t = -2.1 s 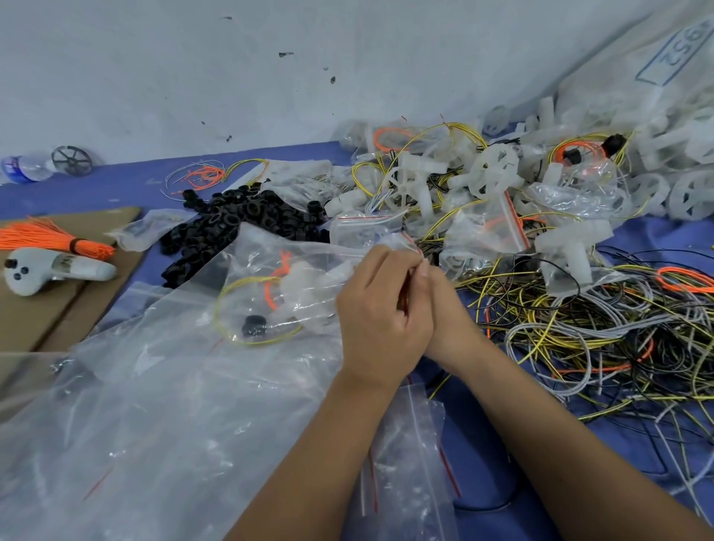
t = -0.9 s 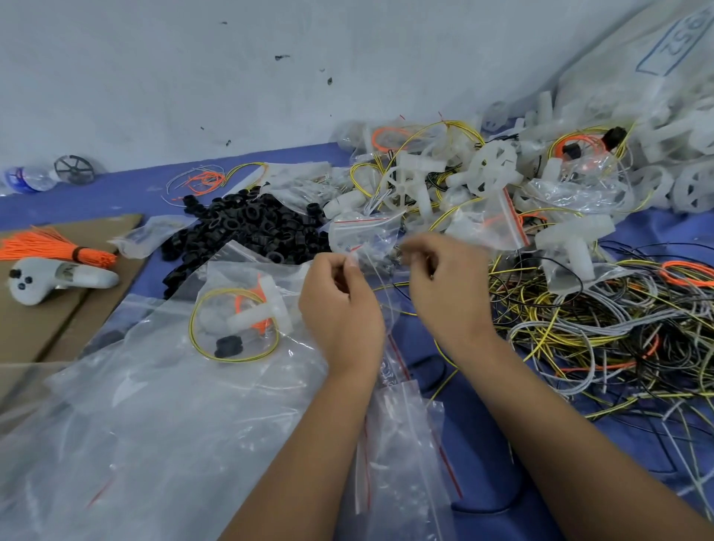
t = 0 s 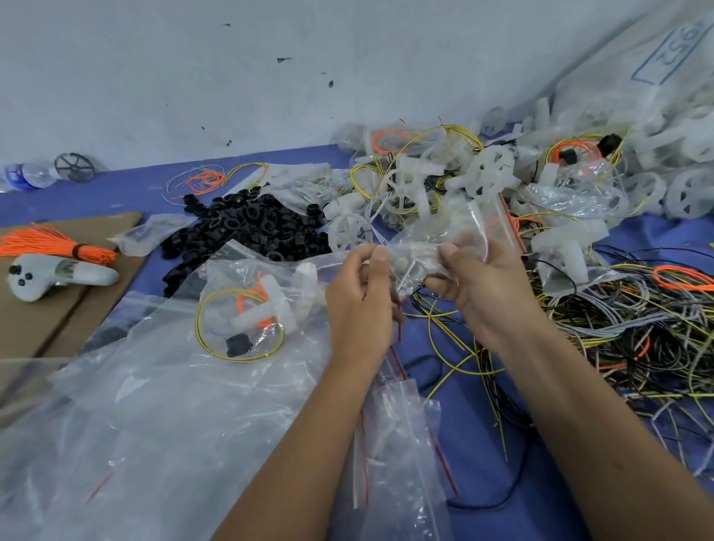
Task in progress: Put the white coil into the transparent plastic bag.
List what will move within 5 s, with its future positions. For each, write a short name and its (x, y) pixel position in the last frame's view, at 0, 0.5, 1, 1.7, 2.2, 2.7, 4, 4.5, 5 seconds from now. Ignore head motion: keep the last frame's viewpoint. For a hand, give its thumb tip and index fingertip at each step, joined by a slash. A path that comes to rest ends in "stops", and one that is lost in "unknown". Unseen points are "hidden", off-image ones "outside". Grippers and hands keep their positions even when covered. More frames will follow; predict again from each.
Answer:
clear zip bag with coils and white plastic parts: (273, 310) (271, 313) (269, 312) (269, 311) (286, 295) (313, 272) (370, 267) (436, 270) (409, 290)
small zip packet of metal hardware: (430, 248) (392, 278) (429, 243) (401, 260) hidden hidden hidden hidden hidden
left hand: (380, 248)/(388, 255) (352, 255)/(373, 261) (374, 290)/(367, 275) (367, 256)/(371, 258) (400, 263)/(408, 262) (402, 265)/(411, 262) (288, 234)/(315, 238) (342, 221)/(413, 247) (386, 255)/(402, 250)
right hand: (442, 246)/(446, 237) (382, 298)/(384, 256) (431, 249)/(428, 247) (408, 261)/(386, 257) (406, 323)/(390, 324) (388, 296)/(376, 281) (432, 219)/(422, 257) (463, 161)/(436, 157) (443, 214)/(403, 230)

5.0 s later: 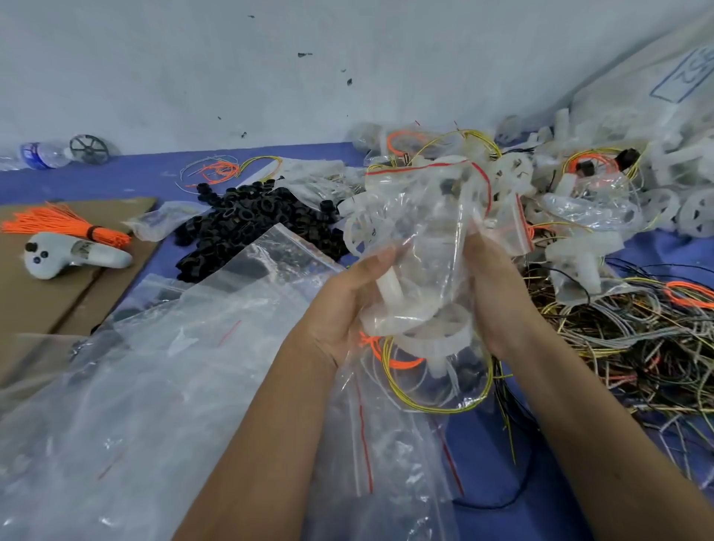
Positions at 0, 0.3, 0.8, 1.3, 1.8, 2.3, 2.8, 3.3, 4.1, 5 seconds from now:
clear zip bag with coils and white plastic parts: (426, 290) (421, 284) (448, 301) (428, 342) (418, 348) (423, 355) (427, 353) (415, 354) (425, 347) (429, 351)
left hand: (408, 253)/(421, 250) (388, 241)/(415, 244) (379, 241)/(407, 234) (421, 302)/(409, 273) (376, 286)/(406, 267) (374, 278)/(408, 275) (413, 329)/(423, 253) (369, 289)/(366, 262) (381, 263)/(387, 245) (387, 256)/(393, 257)
right hand: (465, 217)/(422, 231) (482, 214)/(450, 226) (474, 201)/(471, 191) (444, 233)/(442, 245) (438, 279)/(441, 295) (474, 230)/(470, 267) (465, 199)/(466, 233) (451, 247)/(459, 277) (480, 229)/(497, 268) (498, 215)/(509, 276)

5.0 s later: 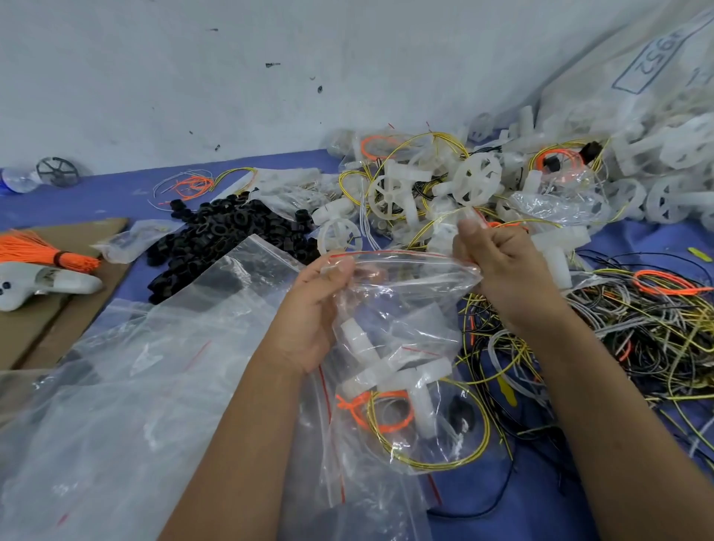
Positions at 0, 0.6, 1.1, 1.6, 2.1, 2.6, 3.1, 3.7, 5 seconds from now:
left hand: (355, 265)/(364, 266) (336, 259)/(330, 252) (330, 254)/(320, 245) (378, 310)/(366, 282) (335, 265)/(334, 235) (425, 259)/(419, 262) (419, 262)/(418, 263) (410, 267)/(410, 269) (400, 274)/(397, 274)
right hand: (461, 218)/(479, 278) (426, 262)/(424, 261) (431, 305)/(425, 275) (443, 253)/(445, 261) (444, 249)/(456, 239) (435, 252)/(436, 247) (427, 255)/(424, 262) (423, 254)/(422, 262) (408, 272)/(407, 269)

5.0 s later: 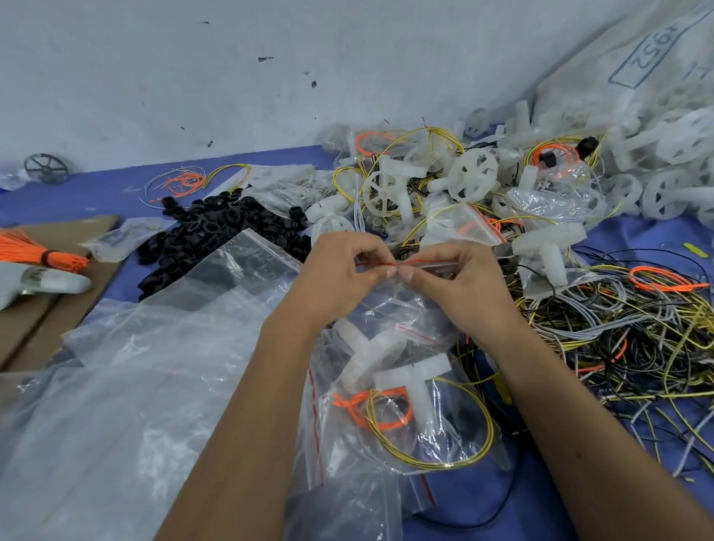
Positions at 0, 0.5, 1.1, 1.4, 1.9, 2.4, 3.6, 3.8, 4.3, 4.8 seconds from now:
clear zip bag with coils and white plastic parts: (404, 370) (404, 370) (404, 366) (403, 363) (402, 360) (400, 361) (401, 356) (401, 353) (371, 285) (360, 100)
left hand: (394, 272)/(391, 272) (390, 272)/(386, 274) (376, 273)/(369, 278) (357, 256)/(361, 260) (341, 256)/(341, 261) (353, 258)/(353, 259) (365, 254)/(360, 260) (374, 282)/(369, 279) (340, 233)/(346, 239) (278, 142)/(323, 152)
right hand: (402, 270)/(401, 266) (401, 270)/(403, 265) (408, 261)/(414, 256) (416, 254)/(421, 252) (421, 254)/(425, 251) (417, 254)/(422, 252) (430, 242)/(421, 261) (439, 233)/(430, 248) (390, 275)/(383, 258) (376, 108)/(389, 104)

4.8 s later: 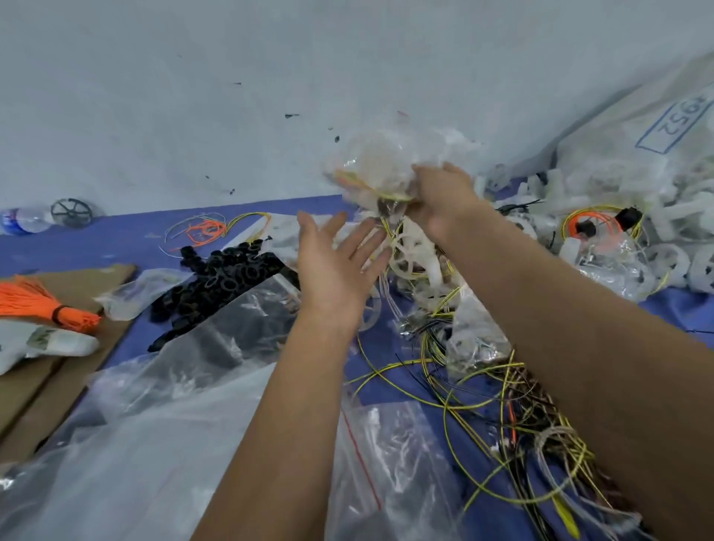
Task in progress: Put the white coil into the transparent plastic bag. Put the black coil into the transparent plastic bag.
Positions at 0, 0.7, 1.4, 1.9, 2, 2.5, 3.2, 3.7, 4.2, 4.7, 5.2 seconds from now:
clear zip bag with coils and white plastic parts: (390, 167) (392, 201) stops
small zip packet of metal hardware: (474, 332) (474, 332) (474, 332) (474, 332) (474, 332) (474, 332) (474, 332) (474, 332) (474, 332) (474, 332) (485, 319)
clear zip bag with red seal: hidden (248, 411) (251, 421) (255, 436) (257, 435) (273, 419) (275, 419) (272, 423) (275, 417) (269, 418) (289, 413)
left hand: (308, 211)/(352, 218) (274, 232)/(316, 234) (317, 309)/(345, 334) (353, 332)/(371, 375) (353, 326)/(374, 370) (349, 335)/(358, 380) (354, 354)/(352, 383) (359, 356)/(350, 388) (393, 385)/(372, 384) (332, 338)/(323, 354) (389, 360)/(378, 384)
right hand: (407, 176)/(419, 170) (305, 532)/(302, 478) (394, 416)/(367, 411) (368, 428)/(388, 402) (368, 428)/(391, 394) (397, 371)/(391, 389) (396, 368)/(414, 398) (364, 434)/(369, 424) (365, 455)/(380, 399) (365, 402)/(368, 431) (460, 350)/(484, 296)

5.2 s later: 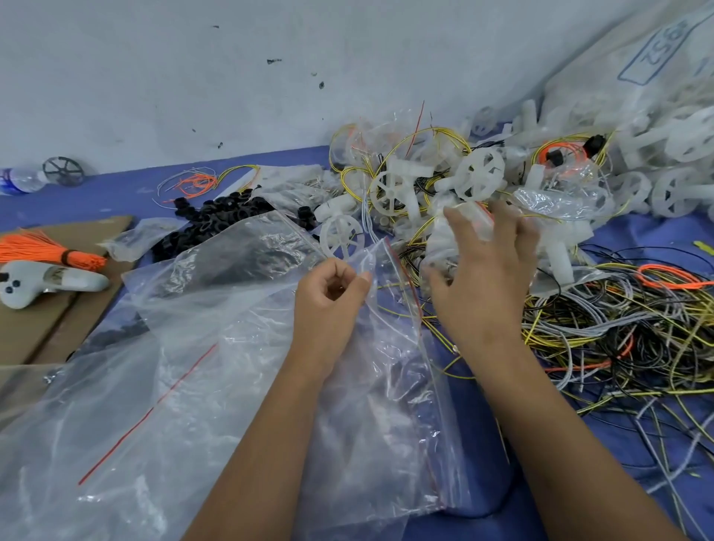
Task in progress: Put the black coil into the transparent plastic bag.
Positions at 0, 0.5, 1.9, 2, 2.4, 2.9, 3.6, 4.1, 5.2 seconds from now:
small zip packet of metal hardware: (452, 236) (446, 266) hidden hidden (290, 304) (269, 335) (243, 372) (246, 372) (263, 360)
clear zip bag with red seal: (279, 318) (280, 329) (282, 320) (291, 320) (287, 312) (291, 304) (263, 342) (261, 343) (288, 329)
left hand: (366, 274)/(356, 293) (391, 273)/(352, 306) (370, 259)/(374, 283) (387, 264)/(393, 284) (386, 264)/(393, 289) (411, 253)/(416, 275) (332, 265)/(322, 294) (339, 278)/(327, 301) (396, 256)/(397, 275)
right hand: (431, 266)/(452, 216) (455, 269)/(454, 254) (366, 325)/(363, 316) (376, 314)/(381, 326) (367, 300)/(348, 291) unknown

